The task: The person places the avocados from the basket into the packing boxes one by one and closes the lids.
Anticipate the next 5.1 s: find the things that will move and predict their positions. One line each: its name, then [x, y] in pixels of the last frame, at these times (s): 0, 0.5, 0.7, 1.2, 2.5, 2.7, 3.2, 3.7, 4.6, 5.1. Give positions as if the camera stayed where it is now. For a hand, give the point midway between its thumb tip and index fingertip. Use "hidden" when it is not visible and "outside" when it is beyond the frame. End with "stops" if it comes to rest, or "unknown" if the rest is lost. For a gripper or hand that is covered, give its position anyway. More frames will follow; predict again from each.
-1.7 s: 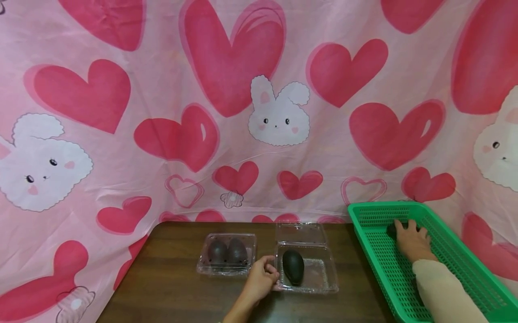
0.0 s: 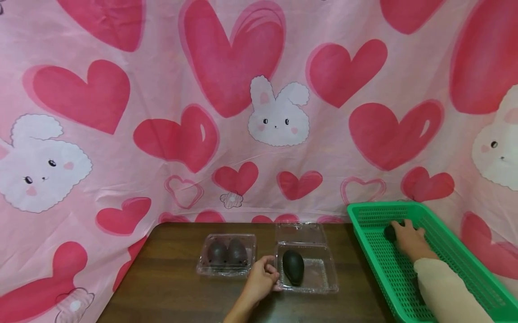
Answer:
dark avocado: [393, 232] [394, 226] [392, 223] [393, 215] [366, 216] [359, 217] [344, 219] [329, 227] [314, 253] [312, 259]
right hand: [399, 233] [394, 229] [393, 226] [392, 218] [361, 214] [354, 216] [339, 218] [323, 225] [312, 250] [310, 254]

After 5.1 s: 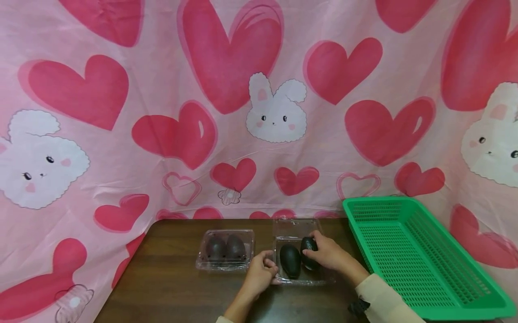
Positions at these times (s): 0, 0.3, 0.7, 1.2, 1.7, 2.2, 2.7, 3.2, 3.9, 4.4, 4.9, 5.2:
right hand: [307, 248] [306, 250] [305, 251] [305, 251] [308, 247] [314, 233] [317, 227] [318, 226] [320, 230] [320, 228] [319, 220] [319, 217]

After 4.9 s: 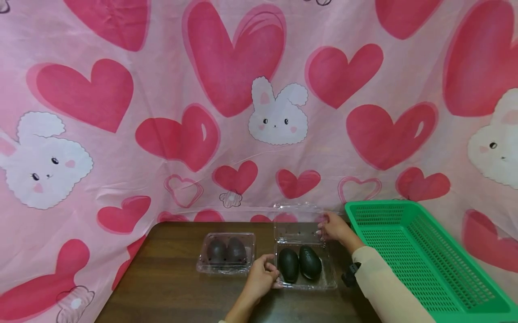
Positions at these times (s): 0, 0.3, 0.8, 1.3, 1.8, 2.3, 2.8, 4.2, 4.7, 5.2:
left hand: [278, 268] [277, 268] [276, 266] [277, 267] [276, 267] [276, 266] [269, 251] [274, 269] stops
right hand: [320, 223] [321, 220] [320, 214] [322, 213] [326, 222] [326, 230] [326, 240] [334, 268] [332, 271] [332, 272]

